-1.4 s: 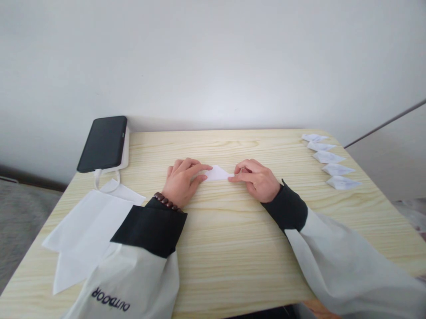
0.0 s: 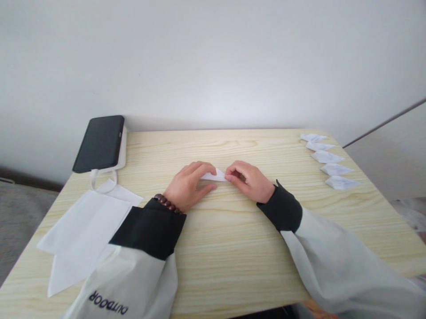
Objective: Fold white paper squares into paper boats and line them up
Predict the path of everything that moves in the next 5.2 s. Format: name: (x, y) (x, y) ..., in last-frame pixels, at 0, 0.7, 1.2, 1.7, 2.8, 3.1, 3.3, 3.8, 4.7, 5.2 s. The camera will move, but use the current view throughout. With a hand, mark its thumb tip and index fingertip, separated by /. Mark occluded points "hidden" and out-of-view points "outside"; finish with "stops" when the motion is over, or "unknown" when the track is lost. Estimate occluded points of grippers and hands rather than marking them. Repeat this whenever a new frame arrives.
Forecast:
folded white paper: (217, 175) (219, 178) (219, 175) (220, 175) (216, 174) (211, 171) (213, 171) (215, 172) (214, 170) (198, 178)
left hand: (215, 184)/(216, 175) (219, 181)/(220, 180) (211, 174)/(213, 176) (210, 179)/(216, 171) (204, 168)/(205, 170) (197, 163)/(200, 165) (202, 165)/(203, 158) (208, 173)/(211, 172) stops
right hand: (227, 177)/(228, 179) (224, 181)/(222, 181) (230, 176)/(225, 176) (232, 174)/(229, 174) (237, 174)/(235, 176) (228, 181)/(222, 165) (229, 173)/(222, 171) (222, 174)/(217, 170) (224, 173)/(218, 171) (220, 176)/(213, 172)

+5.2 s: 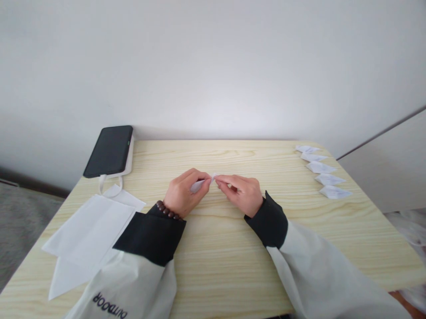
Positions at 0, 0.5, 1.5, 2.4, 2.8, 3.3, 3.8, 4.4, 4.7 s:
folded white paper: (200, 185) (214, 182) (218, 177) (213, 177) (212, 180) (203, 193) (200, 200) (201, 190) (201, 190)
left hand: (208, 180)/(211, 182) (211, 183)/(213, 183) (206, 181)/(217, 177) (208, 180)/(211, 178) (213, 184)/(215, 179) (216, 185)/(215, 186) (215, 186)/(212, 199) (218, 188)/(215, 191) (218, 189)/(215, 192)
right hand: (220, 183)/(213, 180) (217, 185)/(215, 182) (220, 180)/(218, 180) (223, 179)/(220, 176) (222, 182)/(219, 176) (223, 184)/(219, 181) (222, 190)/(215, 188) (219, 191)/(219, 194) (221, 192)/(221, 198)

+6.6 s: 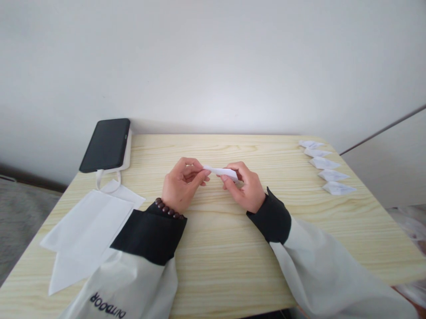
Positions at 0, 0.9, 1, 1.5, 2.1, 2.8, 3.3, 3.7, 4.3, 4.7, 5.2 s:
left hand: (212, 174)/(202, 170) (212, 175)/(204, 169) (212, 175)/(204, 170) (213, 176)/(207, 172) (211, 174)/(208, 172) (209, 174)/(204, 168) (210, 174)/(207, 169) (208, 174)/(205, 172) (204, 166)/(207, 170) (208, 169)/(209, 178) (210, 174)/(213, 183)

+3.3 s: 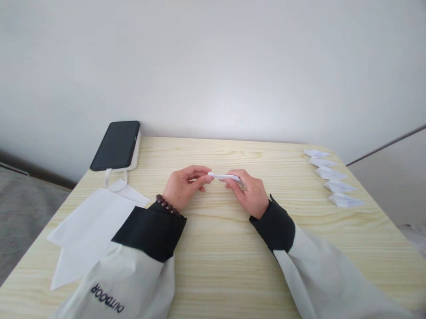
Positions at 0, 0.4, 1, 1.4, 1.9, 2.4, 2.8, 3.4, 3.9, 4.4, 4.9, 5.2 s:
folded white paper: (223, 176) (225, 177) (225, 177) (225, 178) (226, 180) (227, 180) (227, 181) (227, 181) (225, 176) (219, 169) stops
left hand: (214, 178)/(211, 173) (212, 178)/(209, 176) (209, 170)/(211, 174) (212, 173)/(213, 182) (214, 178)/(216, 187) (215, 181)/(216, 190) (214, 177)/(215, 190) (215, 182)/(213, 190) (210, 177)/(208, 184) (203, 171)/(203, 177) (205, 172)/(204, 178) (201, 170)/(202, 176)
right hand: (227, 181)/(225, 178) (225, 182)/(225, 179) (225, 182)/(225, 177) (225, 183)/(224, 178) (225, 184)/(224, 179) (226, 185)/(224, 180) (226, 184)/(224, 179) (225, 184)/(224, 180) (225, 183)/(224, 176) (227, 180)/(227, 168) (229, 176)/(225, 171) (233, 171)/(224, 172)

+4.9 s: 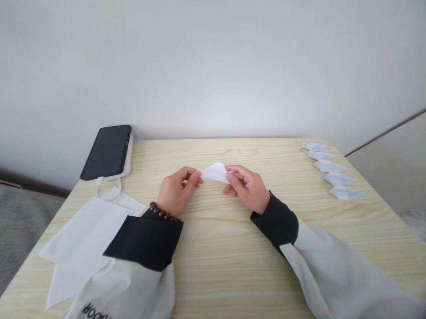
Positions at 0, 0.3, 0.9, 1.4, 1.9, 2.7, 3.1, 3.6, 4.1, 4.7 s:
folded white paper: (216, 173) (214, 171) (214, 170) (211, 171) (212, 176) (212, 179) (216, 183) (219, 186) (213, 186) (213, 188)
left hand: (201, 174)/(200, 180) (197, 172)/(199, 178) (199, 172)/(201, 180) (211, 180)/(206, 161) (212, 182)/(211, 167) (214, 186)/(215, 166) (215, 190)/(214, 168) (217, 193)/(215, 177) (213, 186)/(216, 177) (211, 187)/(217, 175)
right hand: (226, 176)/(222, 171) (230, 171)/(221, 172) (227, 174)/(223, 170) (228, 177)/(221, 168) (220, 187)/(219, 172) (224, 186)/(220, 177) (223, 185)/(222, 185) (219, 186)/(225, 188) (218, 187)/(218, 186) (223, 190)/(217, 182)

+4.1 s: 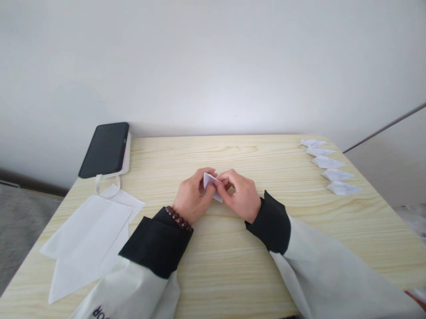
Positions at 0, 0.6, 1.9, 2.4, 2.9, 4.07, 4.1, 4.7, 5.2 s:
right hand: (217, 184)/(217, 183) (222, 186)/(216, 179) (227, 184)/(212, 184) (223, 180)/(221, 180) (224, 184)/(214, 183) (221, 189)/(220, 183) (221, 189)/(220, 183) (223, 184)/(223, 183) (223, 180)/(224, 183)

